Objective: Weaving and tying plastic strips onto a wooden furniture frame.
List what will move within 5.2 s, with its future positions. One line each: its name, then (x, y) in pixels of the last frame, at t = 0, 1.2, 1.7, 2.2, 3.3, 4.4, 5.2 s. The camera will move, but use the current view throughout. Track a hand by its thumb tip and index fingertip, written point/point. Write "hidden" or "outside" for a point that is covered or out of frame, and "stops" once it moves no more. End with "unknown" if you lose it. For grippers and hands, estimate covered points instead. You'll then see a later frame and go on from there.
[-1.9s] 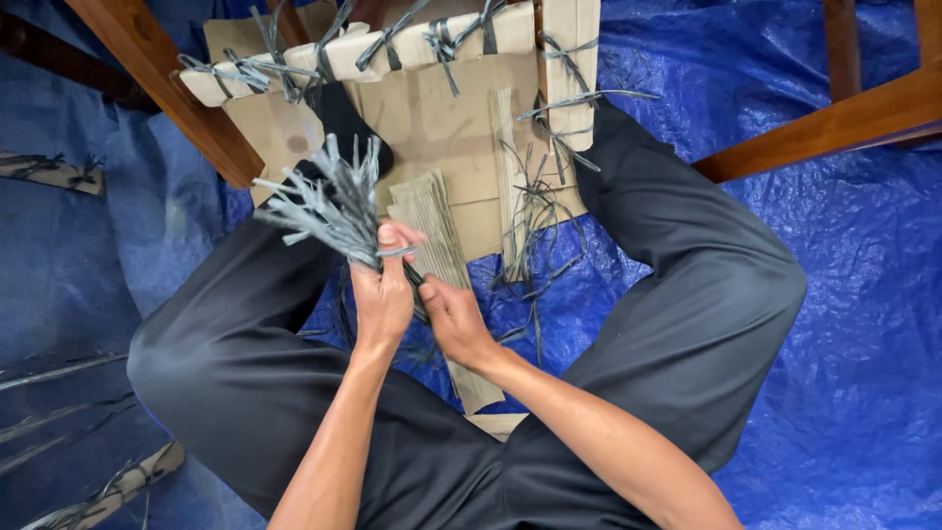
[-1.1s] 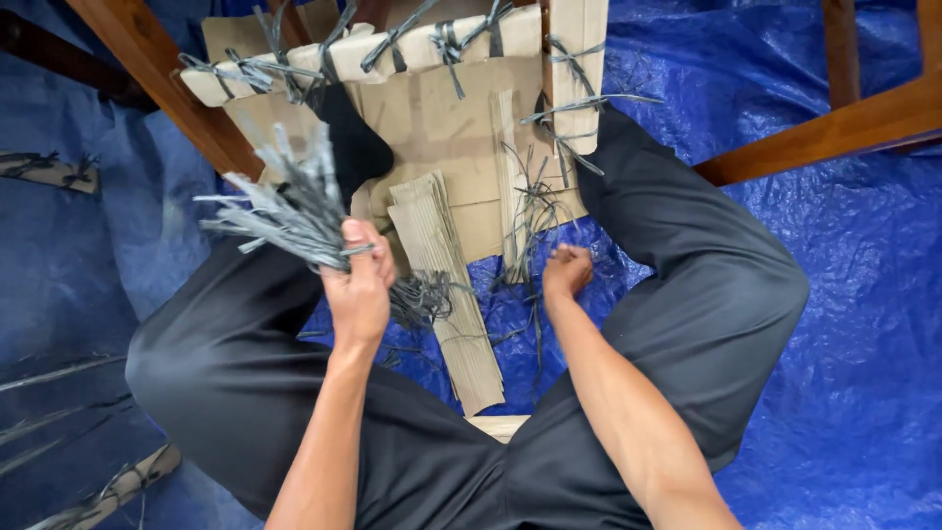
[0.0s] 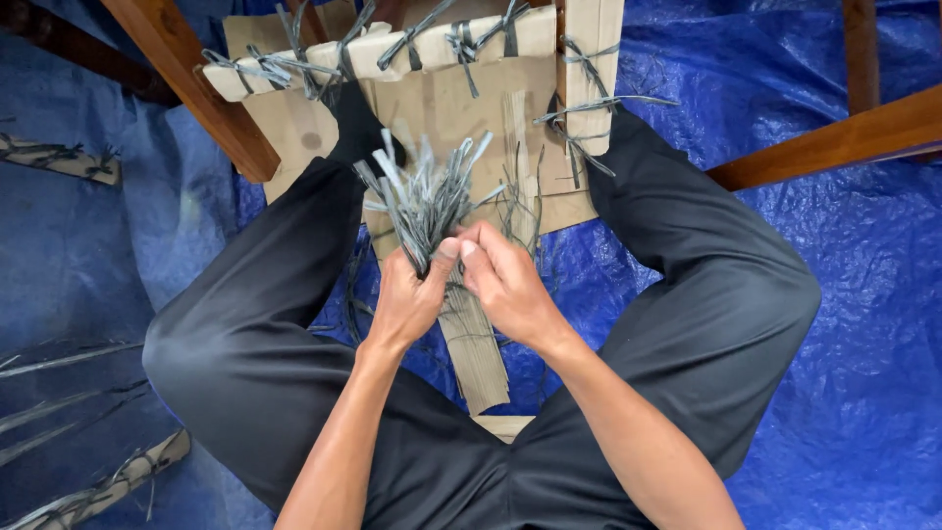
bundle of grey plastic strips: (424, 236) (376, 237) (392, 237) (331, 240) (374, 232) (340, 243) (395, 239)
narrow cardboard strip: (520, 184) (520, 184) (520, 184) (520, 184) (520, 184) (507, 199) (507, 195)
left hand: (455, 242)/(454, 239) (390, 221)/(403, 259) (435, 227)/(435, 237) (344, 216)/(365, 248) (403, 227)/(417, 220) (357, 221)/(373, 253) (440, 232)/(438, 234)
right hand: (465, 247)/(458, 257) (541, 210)/(543, 215) (431, 254)/(427, 237) (473, 263)/(472, 254) (410, 210)/(398, 196) (494, 268)/(495, 264) (482, 209)/(481, 222)

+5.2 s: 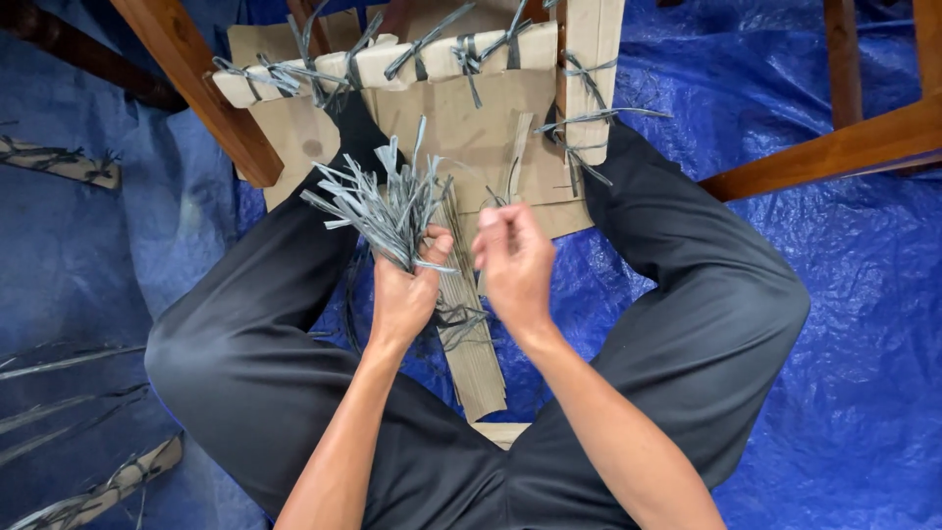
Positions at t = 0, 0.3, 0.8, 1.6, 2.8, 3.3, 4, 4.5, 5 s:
bundle of grey plastic strips: (400, 243) (381, 239) (355, 245) (396, 243) (318, 243) (338, 245) (394, 236) (338, 238) (342, 243)
left hand: (445, 237)/(442, 239) (414, 229)/(421, 250) (374, 229)/(393, 259) (431, 237)/(436, 247) (344, 226)/(365, 247) (365, 230)/(381, 251) (439, 246)/(423, 247) (369, 225)/(382, 244) (371, 229)/(391, 252)
right hand: (486, 215)/(484, 228) (427, 280)/(425, 272) (523, 255)/(525, 240) (448, 280)/(449, 268) (519, 253)/(511, 244) (521, 263)/(511, 255) (426, 221)/(428, 220) (532, 275)/(546, 274) (545, 276)/(549, 284)

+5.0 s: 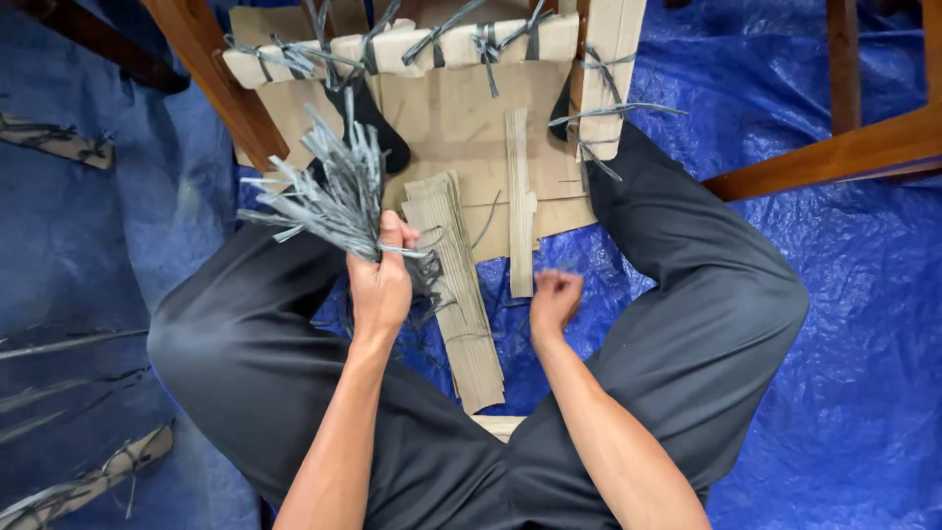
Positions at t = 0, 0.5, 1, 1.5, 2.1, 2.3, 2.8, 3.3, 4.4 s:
bundle of grey plastic strips: (361, 228) (428, 235) (268, 238) (276, 227) (364, 227) (388, 228) (133, 221) (142, 246) (364, 274)
stack of wide cardboard strips: (456, 291) (456, 291) (456, 291) (456, 291) (456, 291) (456, 291) (449, 279) (485, 267) (485, 267)
left hand: (391, 215)/(409, 239) (466, 234)/(461, 226) (287, 206)/(318, 233) (283, 202)/(323, 228) (384, 207)/(402, 227) (427, 220)/(425, 221) (116, 196)/(183, 232) (111, 225)/(161, 245) (383, 270)/(341, 269)
right hand: (551, 272)/(554, 280) (486, 251)/(491, 253) (473, 295)/(468, 289) (495, 292)/(499, 282) (487, 222)/(486, 226) (429, 246)/(432, 237) (437, 333)/(434, 332) (449, 289)/(446, 285) (402, 326)/(402, 317)

